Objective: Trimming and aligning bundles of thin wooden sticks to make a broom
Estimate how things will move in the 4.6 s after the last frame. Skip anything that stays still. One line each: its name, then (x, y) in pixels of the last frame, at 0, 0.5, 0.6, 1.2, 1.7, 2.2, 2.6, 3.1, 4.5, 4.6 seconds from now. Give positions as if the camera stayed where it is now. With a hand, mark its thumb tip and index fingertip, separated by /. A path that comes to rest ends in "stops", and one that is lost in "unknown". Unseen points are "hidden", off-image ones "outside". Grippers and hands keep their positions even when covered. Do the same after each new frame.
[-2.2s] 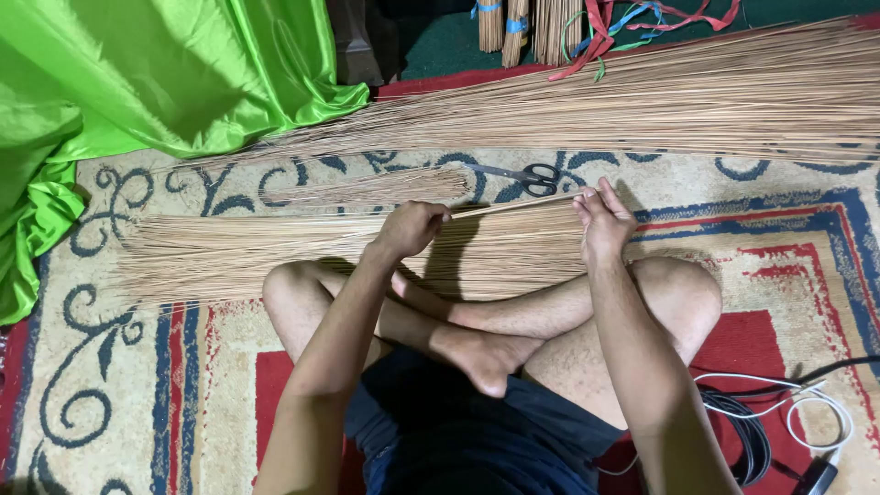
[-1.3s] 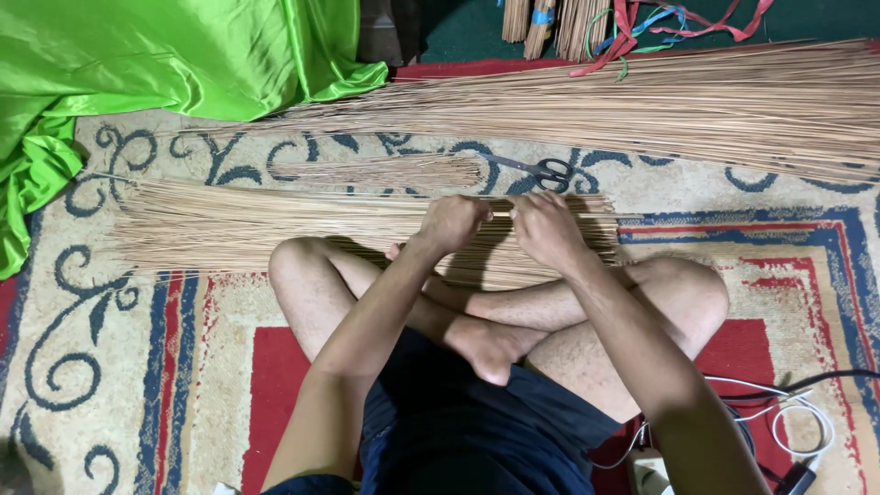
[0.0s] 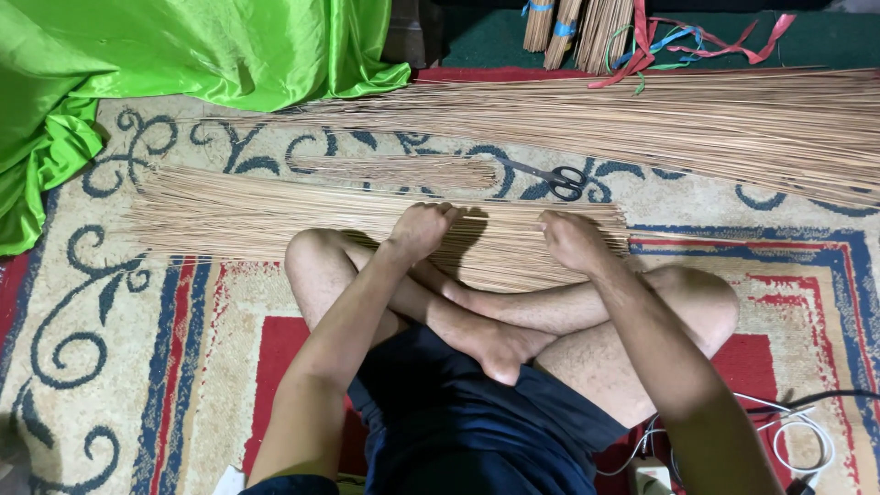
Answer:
black-handled scissors: (549, 177) (549, 177) (549, 177) (549, 177) (549, 177) (549, 177) (549, 177) (549, 177) (513, 140) (497, 140)
long thin wooden stick: (481, 217) (492, 219) (494, 221) (491, 217) (523, 220) (521, 232) (511, 229) (512, 216) (509, 201) (507, 201)
left hand: (446, 230)/(450, 224) (475, 238)/(477, 230) (468, 237)/(470, 228) (473, 237)/(474, 231) (446, 229)/(445, 228) (463, 238)/(467, 228) (453, 233)/(462, 222) (438, 206)/(438, 189) (429, 182)/(435, 171) (430, 182)/(437, 170)
right hand: (543, 234)/(540, 233) (506, 235)/(501, 230) (516, 236)/(510, 232) (503, 229)/(499, 229) (555, 228)/(551, 228) (498, 235)/(496, 235) (479, 232)/(477, 235) (476, 210)/(474, 220) (528, 151)/(540, 153) (502, 155)/(507, 153)

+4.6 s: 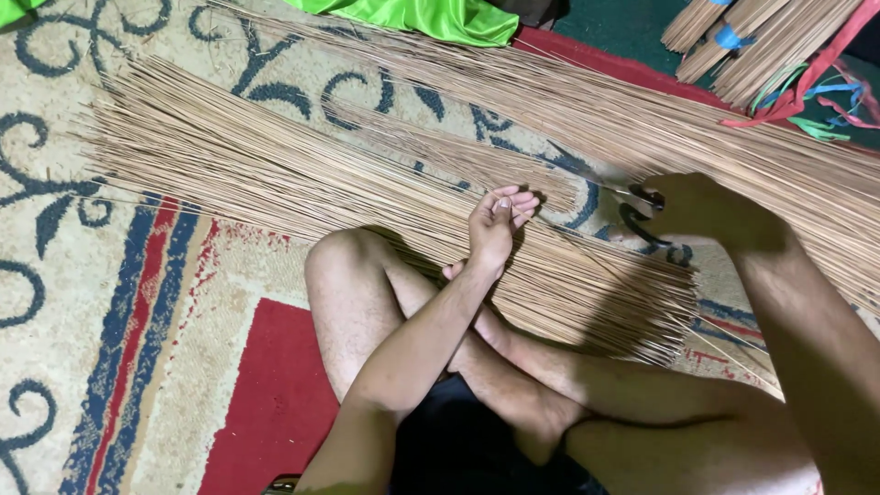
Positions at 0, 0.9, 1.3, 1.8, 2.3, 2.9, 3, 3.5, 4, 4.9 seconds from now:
black-handled scissors: (622, 193) (536, 181) (538, 182) (537, 178) (621, 191) (613, 201) stops
long thin wooden stick: (598, 261) (595, 266) (598, 268) (601, 269) (602, 266) (628, 267) (626, 275) (640, 303) (608, 277) (566, 271)
left hand: (506, 201)/(519, 190) (515, 200)/(528, 188) (516, 201)/(531, 190) (513, 202)/(527, 189) (511, 202)/(525, 189) (497, 200)/(508, 190) (485, 198)/(497, 187) (541, 270)/(581, 231) (487, 239)/(480, 230) (505, 266)/(500, 253)
right hand: (626, 220)/(626, 210) (558, 204)/(583, 189) (556, 211)/(583, 187) (562, 203)/(576, 179) (638, 215)/(644, 202) (586, 260)/(578, 262) (588, 267)/(576, 267) (579, 279)/(577, 275) (636, 297)/(635, 292) (612, 301)/(613, 293)

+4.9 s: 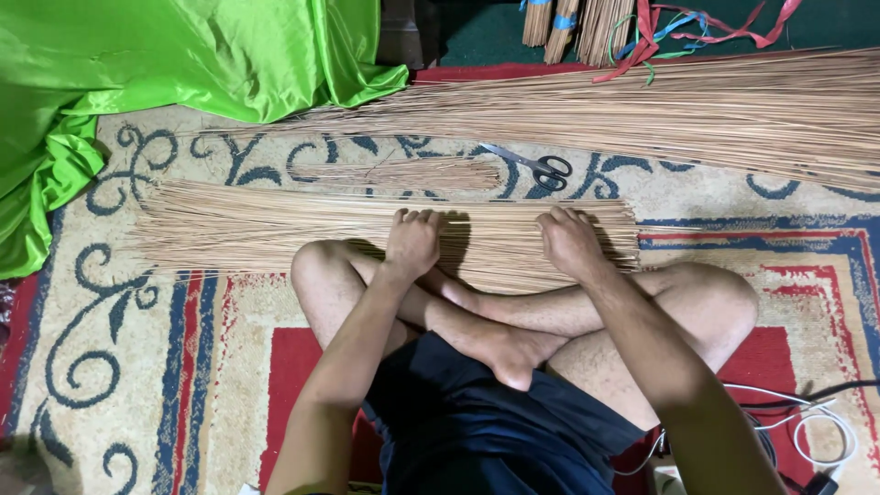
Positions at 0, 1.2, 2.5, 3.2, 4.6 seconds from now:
left hand: (440, 230)/(435, 222) (445, 235)/(450, 232) (395, 159)/(391, 161) (396, 152)/(391, 157) (397, 150)/(392, 154)
right hand: (542, 232)/(541, 227) (545, 234)/(547, 230) (462, 188)/(461, 178) (462, 137)/(462, 130) (444, 147)/(444, 143)

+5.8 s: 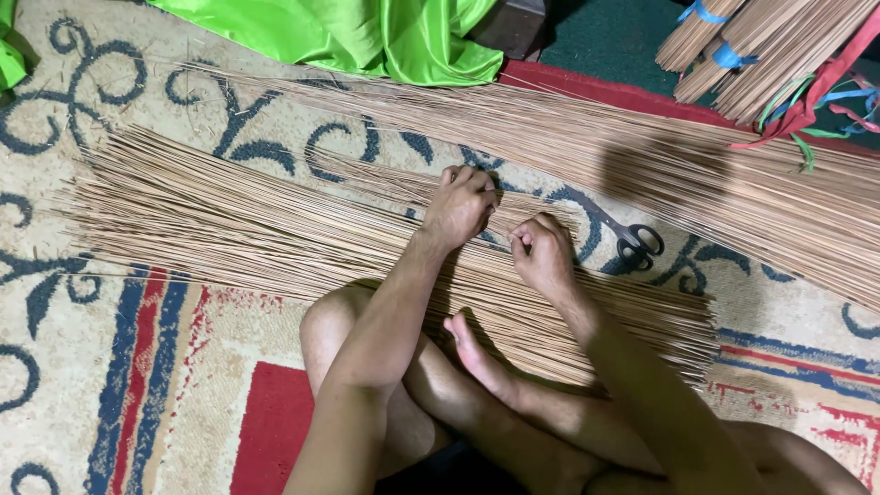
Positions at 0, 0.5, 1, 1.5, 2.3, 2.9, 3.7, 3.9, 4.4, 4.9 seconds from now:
long thin wooden stick: hidden hidden hidden hidden hidden (547, 172) (548, 171) (537, 194) (573, 284) (592, 305)
left hand: (494, 212)/(491, 206) (495, 204)/(490, 201) (495, 205)/(490, 203) (496, 206)/(490, 202) (497, 204)/(491, 200) (491, 189)/(491, 183) (493, 194)/(492, 188) (508, 201)/(510, 179) (509, 260)/(504, 251) (547, 313)/(552, 296)
right hand: (515, 240)/(517, 236) (513, 234)/(507, 232) (521, 212)/(522, 213) (519, 210)/(519, 216) (547, 190)/(545, 189) (555, 177)/(558, 170) (562, 178)/(565, 174) (556, 187)/(558, 186) (547, 283)/(547, 278) (566, 304)/(563, 295)

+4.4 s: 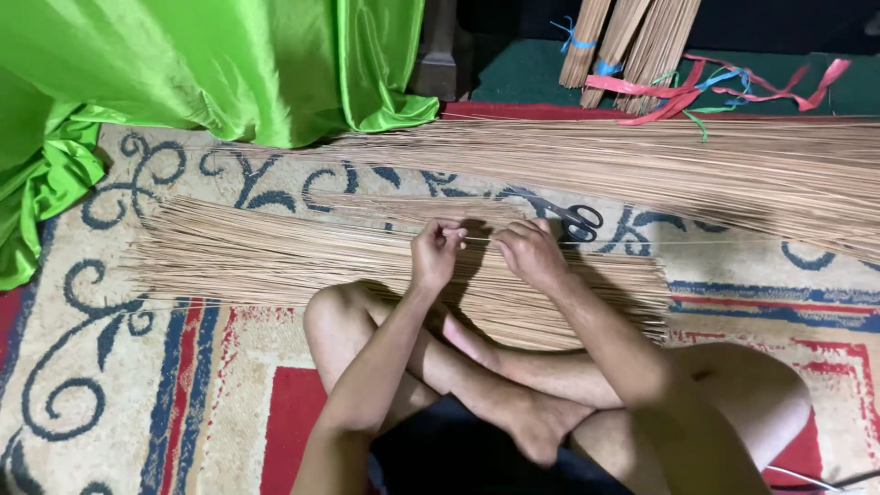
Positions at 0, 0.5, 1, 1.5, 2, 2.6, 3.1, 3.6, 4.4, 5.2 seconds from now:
long thin wooden stick: (516, 241) (536, 257) (542, 267) (529, 264) (520, 280) (542, 273) hidden hidden hidden hidden
left hand: (461, 231)/(457, 225) (499, 266)/(500, 253) (451, 266)/(451, 264) (470, 271)/(471, 269) (516, 290)/(514, 288) (472, 270)/(476, 268) (466, 267)/(479, 255) (457, 268)/(470, 257) (477, 269)/(482, 257) (461, 262)/(476, 247)
right hand: (496, 244)/(496, 241) (519, 262)/(516, 257) (573, 272)/(571, 266) (561, 278)/(559, 273) (535, 284)/(533, 280) (607, 284)/(602, 277) (661, 286)/(661, 296) (644, 289)/(640, 289) (677, 272)/(694, 252) (684, 247)/(693, 261)

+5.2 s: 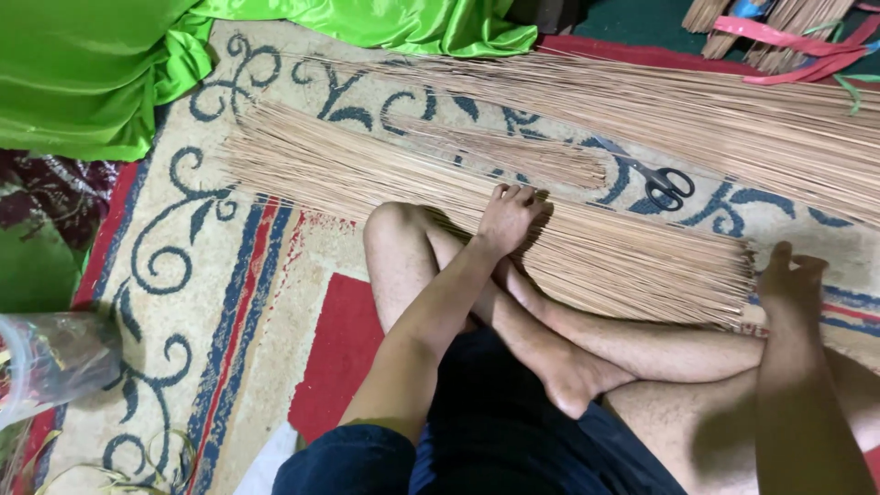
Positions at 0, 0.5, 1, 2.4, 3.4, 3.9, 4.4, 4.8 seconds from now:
long thin wooden stick: hidden hidden (626, 160) (604, 223) (602, 241) (601, 239) (610, 255) (631, 241)
left hand: (523, 219)/(543, 206) (548, 196)/(546, 191) (545, 175)/(550, 170) (529, 211)/(532, 210) (565, 238)/(558, 238) (539, 225)/(537, 225) (588, 255)/(583, 256) (584, 236)/(582, 233)
right hand: (787, 243)/(793, 262) (650, 204)/(656, 195) (640, 170)/(646, 163) (662, 251)/(663, 246) (638, 262)/(639, 256) (662, 267)/(663, 263) (629, 271)/(627, 265) (750, 281)/(738, 274)

